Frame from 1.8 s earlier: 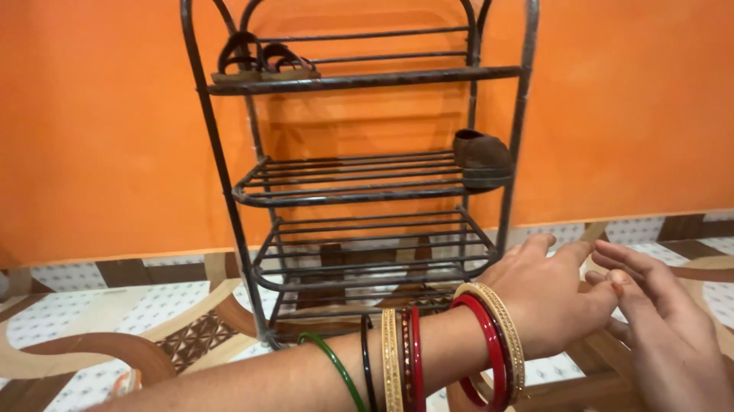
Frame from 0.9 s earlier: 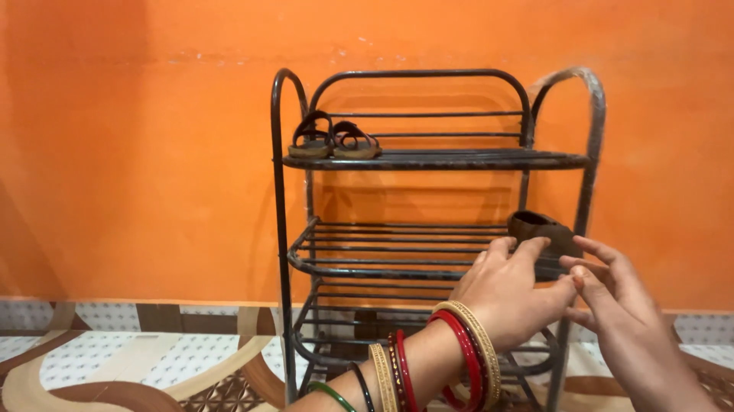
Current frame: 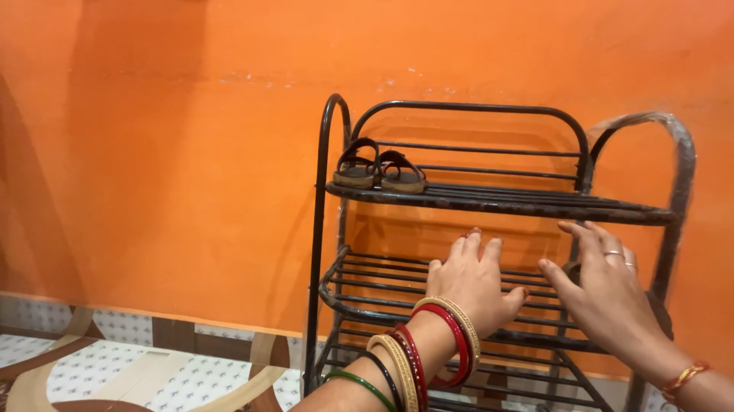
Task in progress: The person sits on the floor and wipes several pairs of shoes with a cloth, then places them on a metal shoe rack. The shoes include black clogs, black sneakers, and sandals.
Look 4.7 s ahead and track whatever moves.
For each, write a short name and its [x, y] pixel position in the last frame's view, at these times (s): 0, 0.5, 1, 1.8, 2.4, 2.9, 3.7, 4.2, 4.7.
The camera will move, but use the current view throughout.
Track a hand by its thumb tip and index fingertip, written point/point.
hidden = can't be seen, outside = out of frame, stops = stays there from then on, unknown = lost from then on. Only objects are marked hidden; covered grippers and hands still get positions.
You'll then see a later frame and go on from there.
black flip-flop sandal with maroon strap: [403, 176] [403, 176] [403, 176] [403, 176] [422, 184] [426, 183] [427, 185] [422, 194] [417, 199]
left hand: [523, 296]/[490, 238] [497, 279]/[463, 221] [446, 286]/[418, 230] [408, 277]/[378, 227] [429, 255]/[398, 198] [422, 270]/[400, 203] [421, 277]/[400, 201] [421, 278]/[394, 203] [406, 214]/[378, 208]
right hand: [542, 264]/[569, 226] [496, 256]/[520, 211] [454, 250]/[470, 200] [420, 201]/[440, 179] [413, 206]/[438, 200] [418, 205]/[444, 204] [425, 204]/[453, 189] [422, 220]/[450, 201] [438, 217]/[444, 202]

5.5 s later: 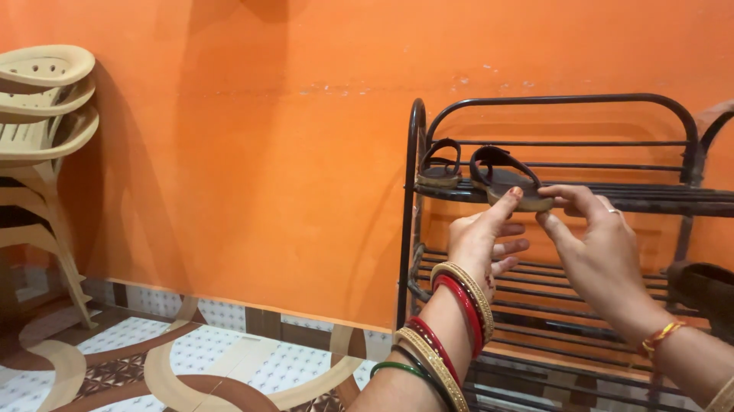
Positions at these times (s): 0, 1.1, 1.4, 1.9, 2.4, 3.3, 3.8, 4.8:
black flip-flop sandal with maroon strap: [510, 183] [563, 269] [627, 321] outside outside outside outside outside
left hand: [515, 191]/[516, 212] [560, 313]/[559, 318] [624, 370]/[622, 381] outside outside outside outside outside
right hand: [542, 215]/[544, 194] [608, 295]/[604, 278] [687, 356]/[680, 335] outside outside outside unknown

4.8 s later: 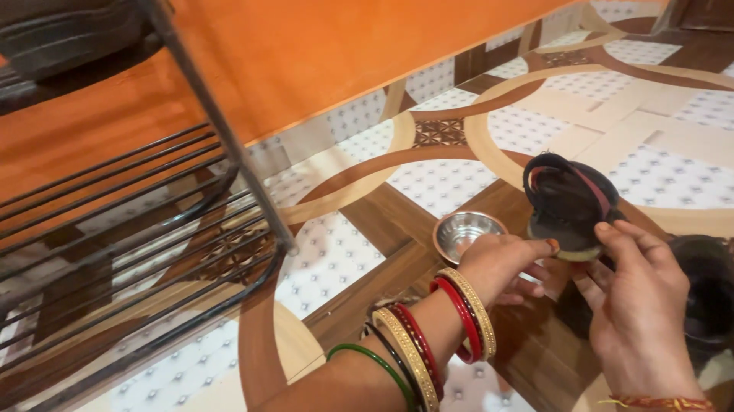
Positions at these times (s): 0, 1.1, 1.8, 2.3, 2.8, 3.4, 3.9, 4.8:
black flip-flop sandal with maroon strap: [569, 206] [527, 222] [526, 251] [520, 235] [531, 232] [531, 232] [531, 232] hidden
left hand: [554, 244]/[549, 259] [518, 250]/[521, 263] [521, 266]/[510, 284] [533, 241]/[520, 251] [525, 254]/[509, 256] [508, 246]/[487, 241] [497, 240]/[467, 225] [380, 105]/[376, 87]
right hand: [606, 229]/[616, 221] [556, 242]/[570, 241] [553, 247]/[552, 238] [548, 247]/[546, 236] [541, 247]/[539, 240] [523, 240]/[516, 230] [523, 245]/[498, 231] [488, 98]/[421, 83]

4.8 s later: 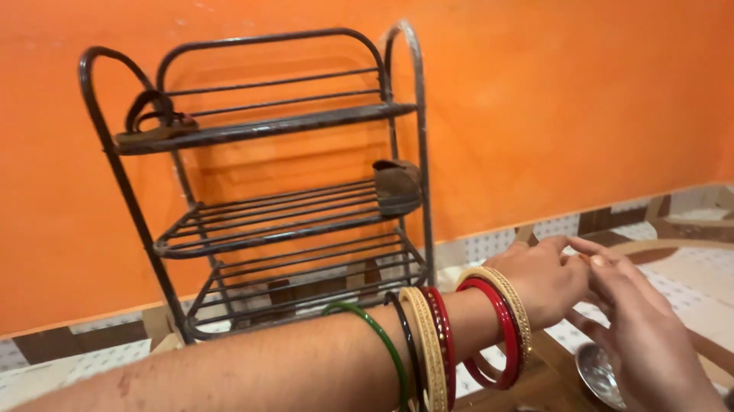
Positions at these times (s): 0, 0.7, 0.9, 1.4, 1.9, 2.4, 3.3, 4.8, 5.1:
black sandal with maroon strap and toe loop: [156, 124] [156, 124] [156, 124] [156, 124] [156, 124] [156, 124] [156, 124] [160, 111] [136, 119]
left hand: [580, 262]/[561, 251] [462, 190]/[459, 175] [415, 179]/[411, 166] [324, 164]/[320, 154] [256, 152]/[245, 149] [220, 166]/[202, 160] [173, 166]/[151, 158] [160, 152]/[152, 149] [133, 137]/[158, 142]
right hand: [607, 263]/[575, 249] [497, 188]/[475, 181] [450, 180]/[433, 173] [356, 160]/[354, 153] [283, 157]/[306, 133] [258, 159]/[273, 121] [196, 150]/[210, 115] [185, 129]/[190, 110] [167, 138]/[160, 126]

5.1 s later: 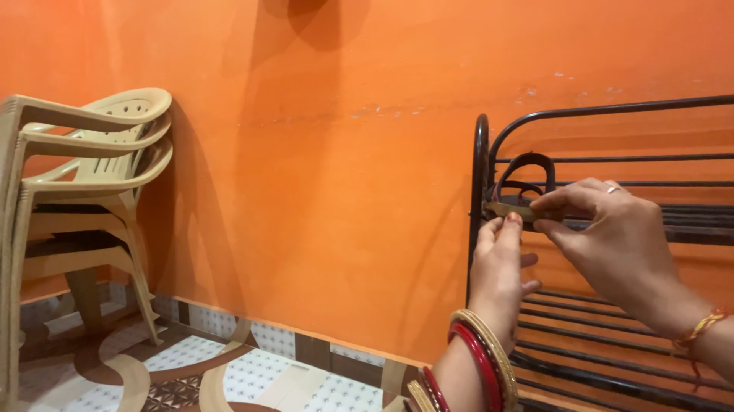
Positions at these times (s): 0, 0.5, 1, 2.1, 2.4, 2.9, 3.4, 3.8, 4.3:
black sandal with maroon strap and toe loop: [523, 197] [531, 214] [513, 239] [691, 358] outside outside outside hidden hidden
left hand: [513, 215]/[512, 218] [517, 233]/[518, 248] [505, 279]/[502, 288] [655, 387]/[636, 398] outside outside outside unknown
right hand: [543, 220]/[538, 206] [553, 263]/[556, 253] [562, 271]/[566, 265] outside/[721, 387] outside outside unknown

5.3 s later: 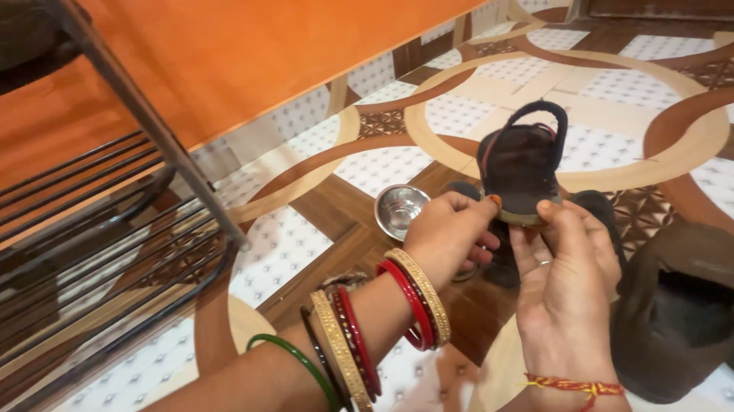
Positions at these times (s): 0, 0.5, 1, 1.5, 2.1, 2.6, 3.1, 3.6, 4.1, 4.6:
black sandal with maroon strap and toe loop: [521, 168] [558, 184] [556, 202] [551, 199] [587, 280] [587, 280] [587, 280] hidden hidden hidden
left hand: [495, 196]/[485, 217] [535, 206]/[528, 227] [552, 231]/[536, 247] [544, 224]/[525, 236] [524, 211]/[484, 208] [474, 221]/[441, 196] [345, 195]/[338, 149] outside outside outside
right hand: [549, 206]/[566, 205] [580, 218]/[598, 218] [581, 223]/[592, 231] [554, 210]/[569, 206] [533, 199]/[537, 191] [492, 216]/[470, 201] [381, 175]/[336, 139] [16, 135]/[57, 109] outside/[9, 165] [22, 208]/[47, 174]

